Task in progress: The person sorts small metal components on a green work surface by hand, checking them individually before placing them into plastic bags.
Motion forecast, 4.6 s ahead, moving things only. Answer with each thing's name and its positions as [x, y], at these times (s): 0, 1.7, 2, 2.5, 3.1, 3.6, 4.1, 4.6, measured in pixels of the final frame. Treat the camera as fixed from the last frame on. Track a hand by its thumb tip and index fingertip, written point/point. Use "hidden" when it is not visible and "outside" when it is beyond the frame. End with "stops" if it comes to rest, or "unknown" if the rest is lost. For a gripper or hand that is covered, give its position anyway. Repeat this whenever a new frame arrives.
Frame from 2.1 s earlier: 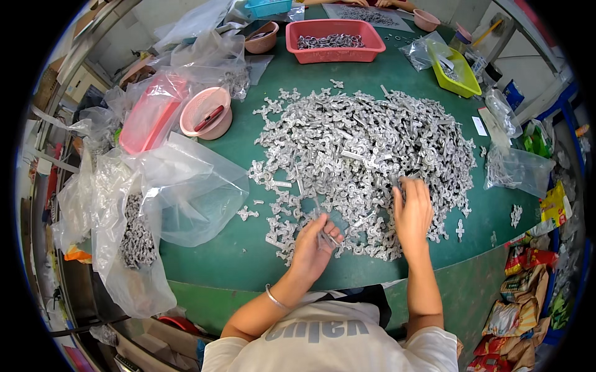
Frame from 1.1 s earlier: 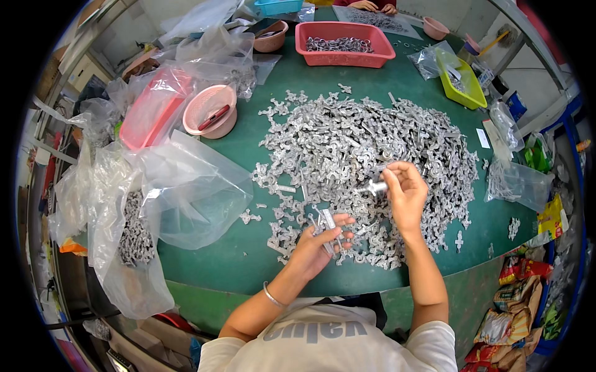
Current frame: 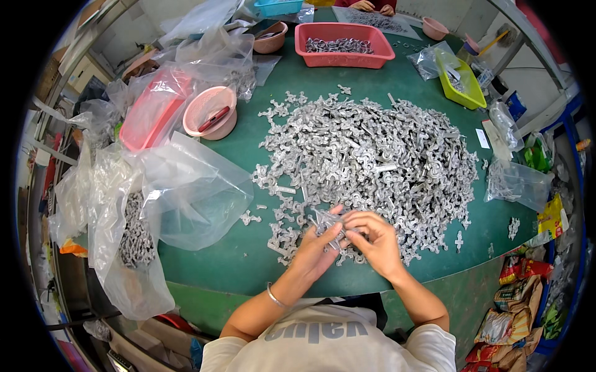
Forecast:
bunch of grey metal strips: [329, 229] [288, 239] [287, 250] [307, 247] [314, 251] [316, 252] [316, 251] [325, 249]
left hand: [336, 222]/[339, 209] [284, 227]/[287, 221] [284, 233]/[286, 222] [305, 228]/[305, 218] [316, 233]/[317, 222] [320, 236]/[320, 223] [322, 238]/[323, 226] [333, 240]/[333, 225]
right hand: [350, 233]/[349, 229] [293, 214]/[296, 213] [295, 194]/[296, 192] [394, 216]/[400, 209] [402, 232]/[402, 226] [390, 212]/[396, 205] [403, 215]/[405, 217] [367, 248]/[372, 248]

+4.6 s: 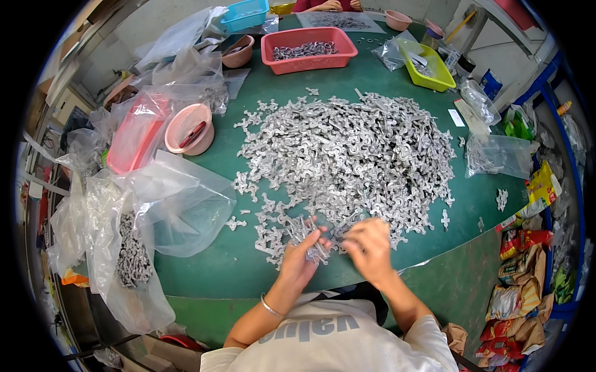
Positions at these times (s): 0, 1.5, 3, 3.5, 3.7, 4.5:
bunch of grey metal strips: [311, 244] [295, 248] [282, 244] stops
left hand: [317, 234]/[316, 220] [296, 243]/[294, 223] [279, 235]/[281, 214] [280, 235]/[282, 214] stops
right hand: [349, 237]/[355, 236] [338, 217]/[349, 191] [352, 217]/[348, 212] [341, 233]/[340, 228] [341, 222]/[343, 215] [364, 202]/[362, 196]

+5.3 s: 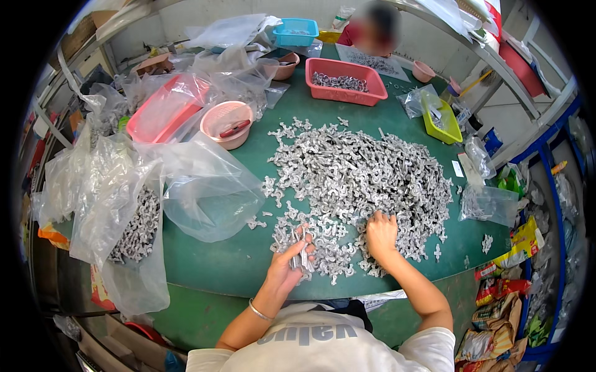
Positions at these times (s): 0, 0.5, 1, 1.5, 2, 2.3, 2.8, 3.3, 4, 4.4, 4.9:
bunch of grey metal strips: [301, 253] [301, 253] [299, 254] [298, 253] [299, 250] [305, 244] [332, 217] [380, 228] [488, 233] [505, 222] [502, 239]
small metal piece: hidden hidden hidden hidden [361, 218] [365, 79] hidden hidden hidden hidden hidden
left hand: [302, 244]/[304, 228] [302, 244]/[304, 229] [301, 244]/[301, 229] [299, 243]/[299, 229] [299, 242]/[300, 227] [306, 237]/[306, 224] [345, 219]/[335, 198] [385, 230]/[381, 205] [278, 248]/[281, 235] [263, 271]/[264, 261] [274, 272]/[274, 263]
right hand: [371, 227]/[372, 225] [379, 227]/[378, 226] [372, 226]/[375, 225] [375, 230]/[374, 226] [367, 209]/[365, 212] [374, 91]/[369, 90] [353, 204]/[333, 205] [394, 227]/[369, 215] [499, 224]/[493, 220] [507, 205]/[504, 213] [502, 228]/[499, 235]

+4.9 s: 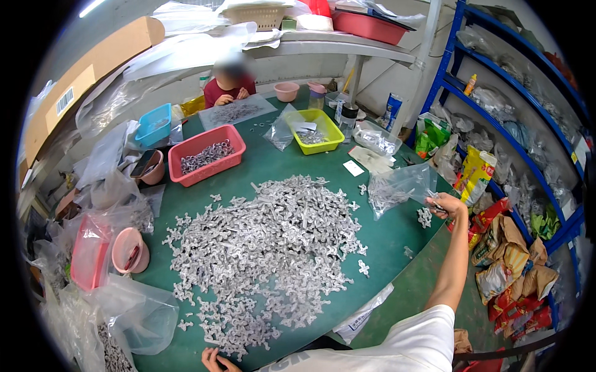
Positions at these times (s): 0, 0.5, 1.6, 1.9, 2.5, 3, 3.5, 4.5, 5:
bunch of grey metal strips: [435, 205] [425, 183] hidden hidden hidden hidden hidden hidden hidden
small clear bag of metal strips: [401, 188] [398, 184] [374, 206] stops
cross-shaped metal part: hidden hidden hidden [285, 295] [268, 336] [274, 341] [273, 342] [283, 349] [283, 350]
left hand: [220, 356]/[215, 349] [217, 357]/[216, 350] [264, 340]/[267, 325] [262, 337]/[260, 321] [261, 344]/[257, 335] [260, 345]/[267, 346] [259, 346]/[266, 349] [280, 365]/[280, 355] [281, 366]/[281, 356]
right hand: [427, 196]/[430, 202] [414, 180]/[422, 185] [282, 299]/[283, 292] [284, 304]/[285, 297] [279, 337]/[275, 330] [281, 333]/[281, 336] [280, 334]/[279, 338] [280, 332]/[285, 342] [280, 335]/[283, 343]

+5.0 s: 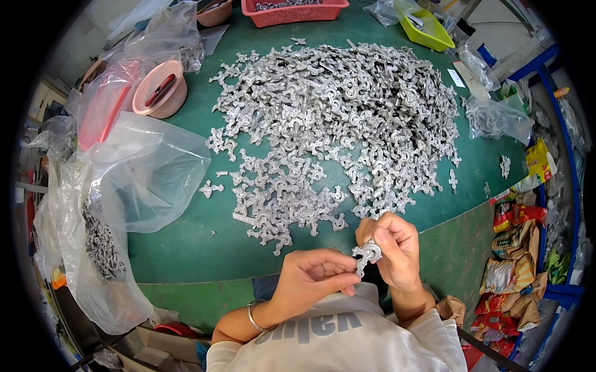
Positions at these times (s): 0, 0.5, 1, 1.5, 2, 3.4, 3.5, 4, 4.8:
cross-shaped metal part: [367, 255] [367, 256] [225, 227] hidden hidden hidden hidden hidden hidden
cross-shaped metal part: hidden hidden hidden hidden [340, 191] [191, 226] [114, 260] hidden hidden
cross-shaped metal part: hidden hidden hidden hidden hidden hidden hidden [327, 212] [241, 223]
left hand: [352, 279]/[355, 264] [352, 280]/[356, 266] [231, 244]/[229, 240] [106, 277]/[108, 267] [236, 247]/[237, 234] [189, 245]/[189, 238] [119, 271]/[114, 268] [249, 246]/[243, 229] [242, 232]/[234, 212]
right hand: [377, 229]/[371, 243] [378, 229]/[374, 246] [354, 197]/[357, 184] [353, 200]/[353, 187] [346, 198]/[351, 192] [349, 211]/[346, 198] [330, 204]/[330, 186] [338, 214]/[343, 209] [354, 207]/[347, 193]

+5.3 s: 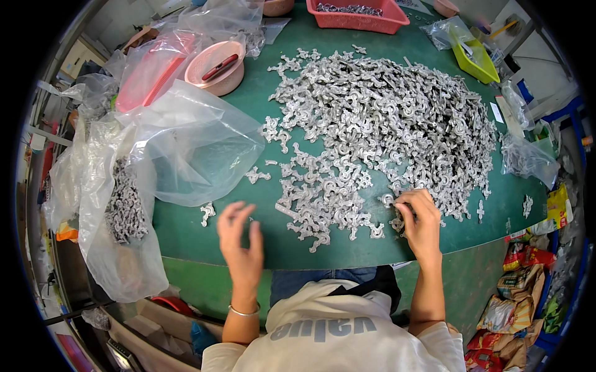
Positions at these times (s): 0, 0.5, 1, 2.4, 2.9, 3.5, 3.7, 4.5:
cross-shaped metal part: [388, 200] [363, 242] [365, 245] [387, 254] [384, 252] [208, 210] stops
left hand: [254, 226]/[251, 208] [347, 249]/[353, 233] [349, 250]/[355, 235] [369, 266]/[379, 239] [368, 265]/[377, 244] [206, 215]/[204, 208] [210, 219]/[205, 207] [294, 221]/[294, 199]
right hand: [401, 205]/[402, 202] [379, 231]/[373, 234] [382, 239]/[377, 237] [380, 275]/[391, 265] [382, 276]/[388, 265] [375, 198]/[371, 183] [371, 195]/[365, 179] [381, 182]/[382, 176]

